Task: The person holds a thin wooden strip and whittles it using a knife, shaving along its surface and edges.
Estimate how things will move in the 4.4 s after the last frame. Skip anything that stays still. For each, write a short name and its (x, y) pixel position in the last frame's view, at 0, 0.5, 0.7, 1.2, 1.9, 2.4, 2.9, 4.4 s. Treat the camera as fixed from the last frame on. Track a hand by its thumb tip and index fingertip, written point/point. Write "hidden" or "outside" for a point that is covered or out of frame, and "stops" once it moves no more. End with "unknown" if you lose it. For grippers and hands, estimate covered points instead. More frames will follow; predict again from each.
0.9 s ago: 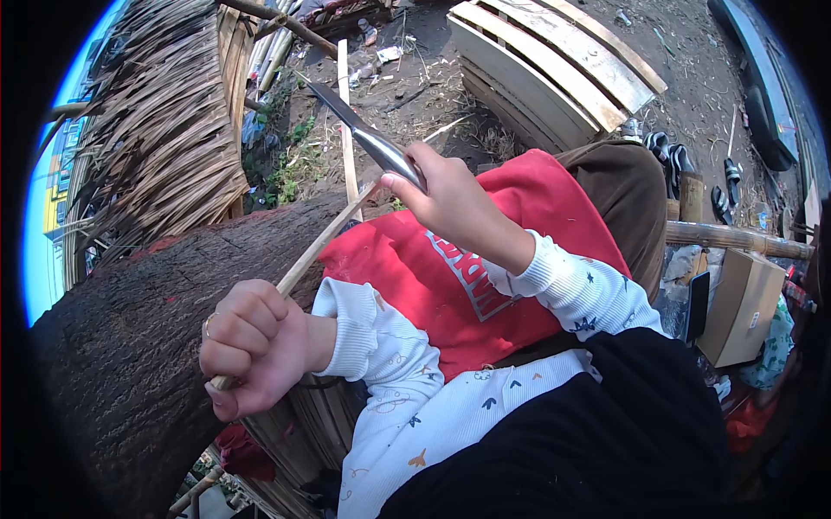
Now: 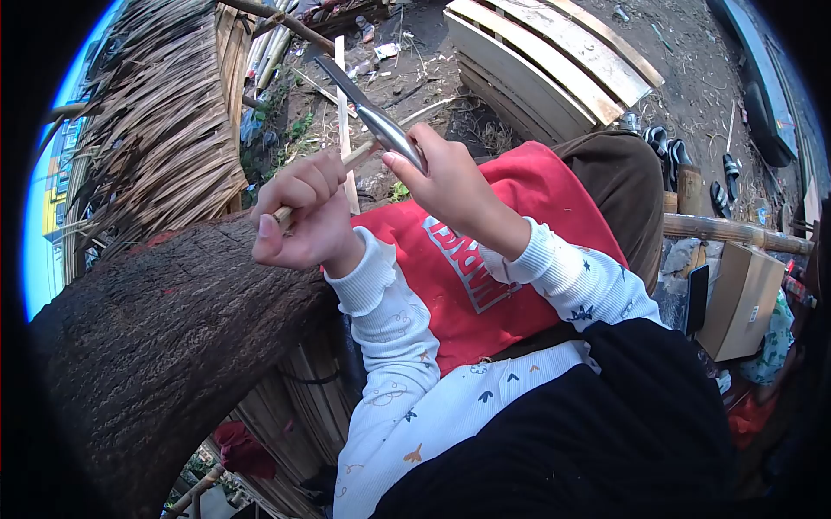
thin wooden strip: (373, 147) (365, 180) (367, 179) (356, 189) (342, 200) (331, 190) (329, 180) (329, 170)
knife with steel handle: (373, 118) (374, 119) (374, 117) (379, 132) (380, 150) (379, 156) (362, 159) (354, 182)
left hand: (266, 219)/(305, 210) (223, 300)/(273, 279) (220, 296)/(269, 278) (196, 399)/(228, 368) (177, 337)/(214, 322) (181, 332)/(215, 312) (181, 273)/(220, 264) (189, 228)/(226, 256)
right hand: (391, 158)/(410, 155) (393, 157)/(409, 153) (394, 156)/(411, 154) (399, 167)/(419, 166) (399, 181)/(418, 177) (400, 185)/(418, 182) (384, 186)/(401, 184) (369, 224)/(399, 219)

